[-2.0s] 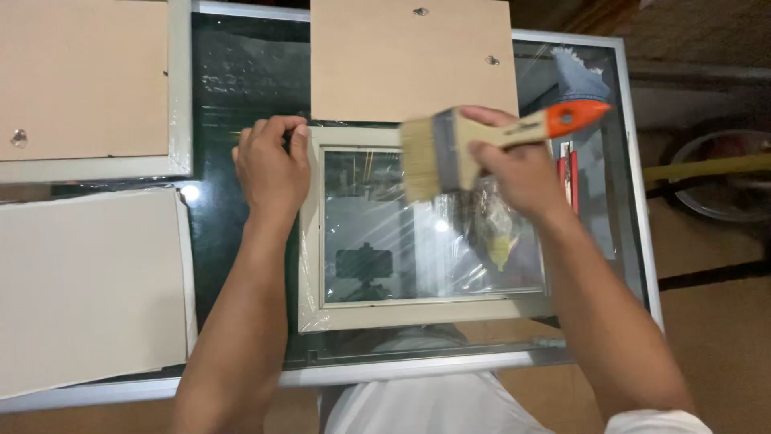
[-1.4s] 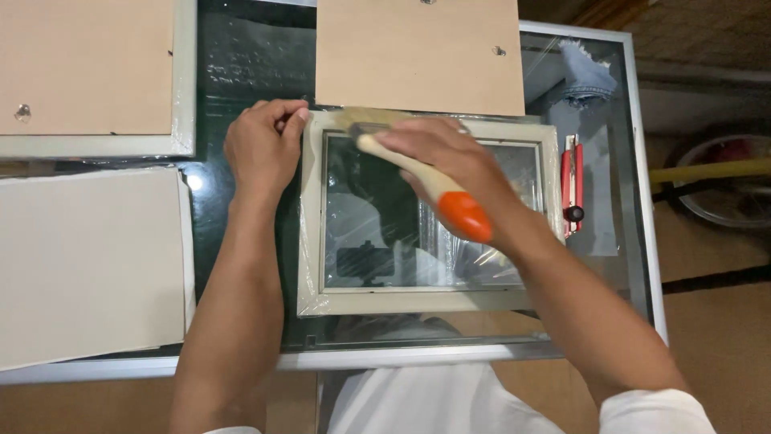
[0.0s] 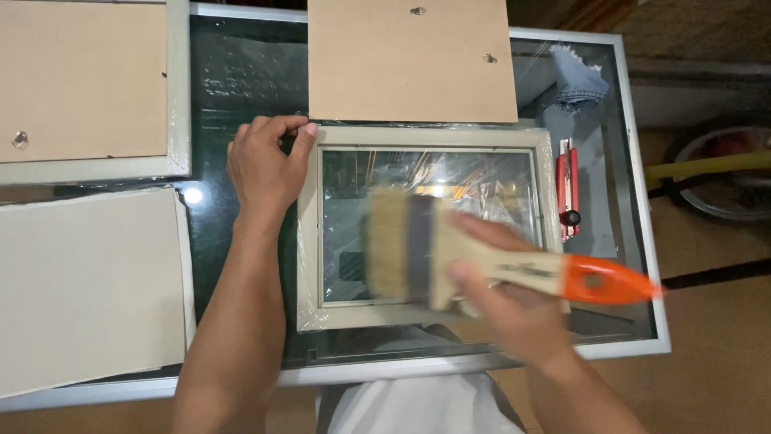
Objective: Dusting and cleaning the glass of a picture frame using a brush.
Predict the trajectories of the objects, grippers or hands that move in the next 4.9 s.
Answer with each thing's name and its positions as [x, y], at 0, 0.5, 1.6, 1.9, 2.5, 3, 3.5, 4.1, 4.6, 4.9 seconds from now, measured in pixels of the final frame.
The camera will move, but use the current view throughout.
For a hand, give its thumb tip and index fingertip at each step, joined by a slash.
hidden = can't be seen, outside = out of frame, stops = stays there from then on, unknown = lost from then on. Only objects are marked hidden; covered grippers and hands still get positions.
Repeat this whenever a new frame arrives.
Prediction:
wide paintbrush with orange-tipped handle: [482, 262] [621, 244] [567, 157] [580, 336] [503, 277] [456, 184] [433, 288] [372, 355] [544, 270] [624, 240]
right hand: [458, 272]/[458, 219] [608, 246]/[601, 218] [554, 166]/[551, 145] [583, 372]/[525, 318] [494, 295]/[467, 261] [450, 193]/[432, 169] [431, 310]/[398, 276] [368, 373]/[339, 340] [530, 274]/[530, 243] [596, 240]/[604, 213]

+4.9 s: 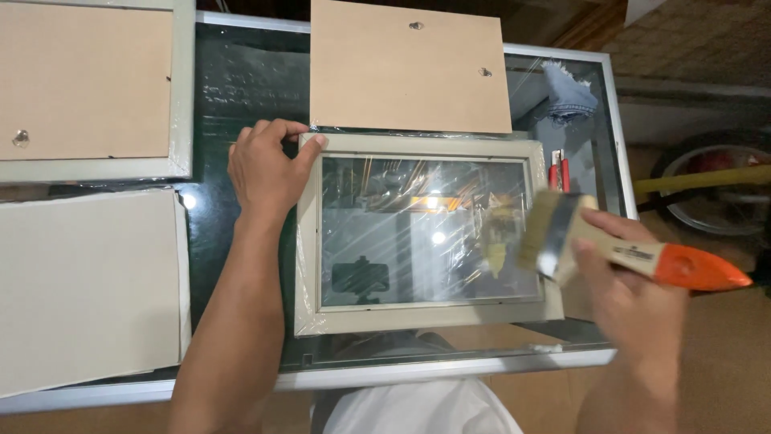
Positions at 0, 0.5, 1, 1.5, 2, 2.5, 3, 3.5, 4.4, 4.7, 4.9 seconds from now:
wide paintbrush with orange-tipped handle: [608, 245] [524, 244] [399, 230] [615, 215] [416, 147] [634, 141] [558, 211] [616, 228] [495, 202] [464, 325] [510, 282]
right hand: [583, 245]/[590, 219] [503, 247]/[505, 222] [385, 247]/[377, 207] [606, 213]/[602, 193] [399, 145]/[397, 115] [618, 140]/[635, 118] [551, 233]/[547, 202] [613, 245]/[609, 219] [487, 214]/[488, 187] [466, 343]/[450, 314] [516, 296]/[494, 266]

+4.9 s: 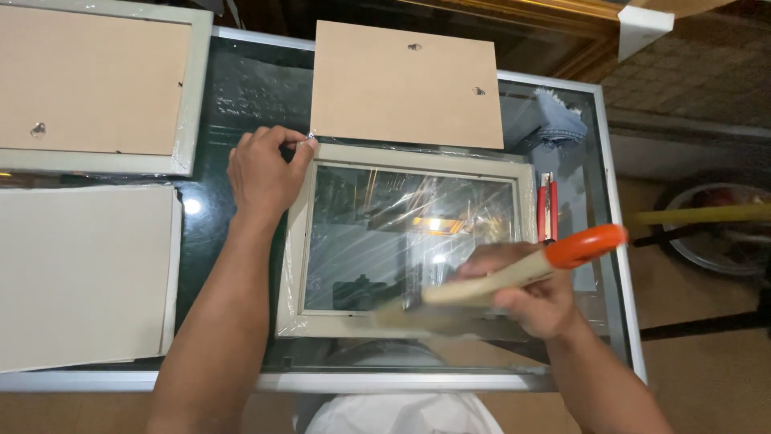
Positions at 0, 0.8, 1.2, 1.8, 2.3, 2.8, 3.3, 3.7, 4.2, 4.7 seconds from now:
wide paintbrush with orange-tipped handle: [488, 287] [400, 288] [331, 284] [347, 254] [361, 180] [425, 249] [467, 202] [475, 186] [532, 274] [510, 143]
left hand: [309, 144]/[300, 150] [298, 141]/[298, 144] [279, 132]/[288, 129] [351, 273]/[363, 218] [365, 189]/[362, 164] [423, 260]/[427, 243] [475, 218]/[464, 204] [480, 199]/[466, 182] [545, 288]/[532, 276] [520, 155]/[518, 134]
right hand: [494, 301]/[472, 270] [405, 307]/[386, 283] [321, 300]/[304, 282] [345, 265]/[361, 249] [419, 362]/[414, 353] [423, 381]/[417, 358] [479, 317]/[474, 292] [513, 193]/[502, 166] [567, 170]/[523, 144] [570, 158]/[539, 124]

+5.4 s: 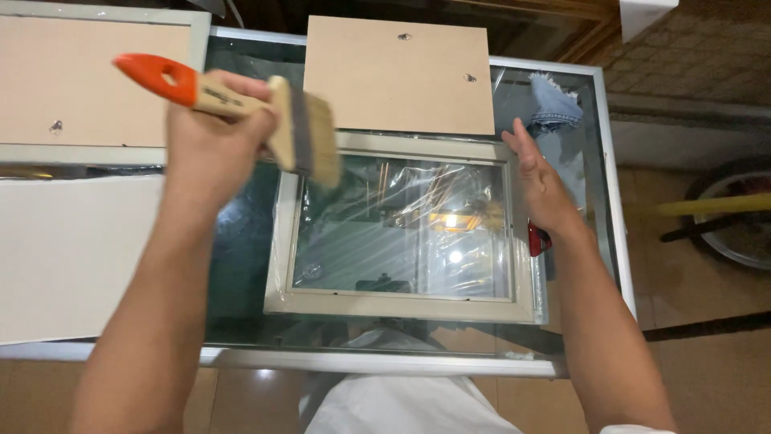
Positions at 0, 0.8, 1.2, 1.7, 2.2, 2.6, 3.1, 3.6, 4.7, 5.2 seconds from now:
wide paintbrush with orange-tipped handle: [247, 111] [257, 169] [375, 207] [335, 241] [322, 140] [304, 254] [373, 159] [405, 320] [512, 176] [534, 336]
left hand: [269, 116]/[267, 91] [269, 180]/[273, 156] [391, 217]/[389, 201] [340, 246]/[345, 231] [330, 154]/[342, 144] [305, 289]/[330, 272] [377, 176]/[394, 169] [361, 337]/[406, 333] [487, 184]/[525, 189] [509, 340]/[534, 335]
right hand: [530, 156]/[517, 120] [525, 156]/[518, 118] [523, 159]/[513, 125] [524, 160]/[513, 127] [509, 162]/[507, 125] [504, 166]/[507, 127] [502, 164]/[505, 126] [505, 162]/[509, 127] [556, 147]/[537, 109] [556, 150]/[535, 116]

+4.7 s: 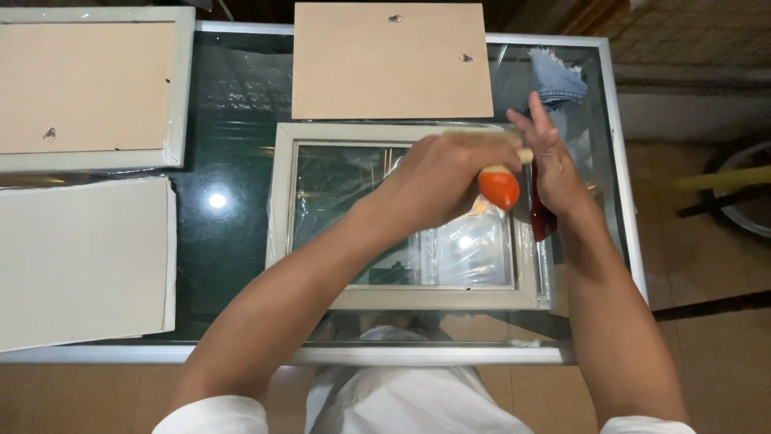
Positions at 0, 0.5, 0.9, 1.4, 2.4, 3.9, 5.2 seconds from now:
wide paintbrush with orange-tipped handle: [506, 164] [533, 329] [472, 125] [163, 100] [207, 166] [375, 206] [324, 335]
left hand: [481, 174]/[519, 177] [507, 334]/[533, 328] [488, 123]/[479, 110] [178, 98]/[168, 87] [222, 168]/[221, 156] [294, 106]/[313, 109] [293, 128]/[285, 136]
right hand: [555, 130]/[535, 91] [554, 134]/[533, 98] [554, 131]/[550, 88] [500, 152]/[513, 108] [510, 145]/[513, 107] [374, 237]/[365, 210] [348, 345]/[321, 330]

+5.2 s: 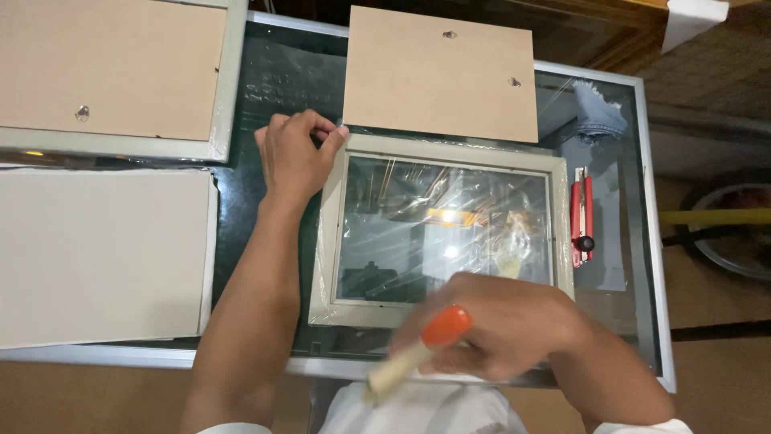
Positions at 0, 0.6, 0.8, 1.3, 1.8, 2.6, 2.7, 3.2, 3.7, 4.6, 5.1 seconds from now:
wide paintbrush with orange-tipped handle: [405, 362] [431, 315] [490, 287] [510, 347] [528, 270] [616, 384] [578, 326] [514, 276] [454, 233] [418, 143] [698, 172]
left hand: [342, 132]/[332, 139] [352, 137]/[332, 137] [353, 136]/[333, 136] [362, 139]/[332, 137] [360, 139]/[331, 136] [362, 140]/[331, 138] [362, 140]/[333, 138] [361, 142]/[334, 134] [346, 138]/[335, 135] [337, 132]/[334, 139] [357, 134]/[338, 142]
right hand: [433, 373]/[401, 356] [449, 341]/[427, 328] [484, 312]/[442, 287] [533, 370]/[487, 349] [553, 295]/[520, 282] [655, 421]/[619, 396] [611, 345]/[599, 314] [500, 273]/[507, 267] [449, 241]/[457, 217] [408, 147]/[404, 131] [698, 169]/[701, 146]

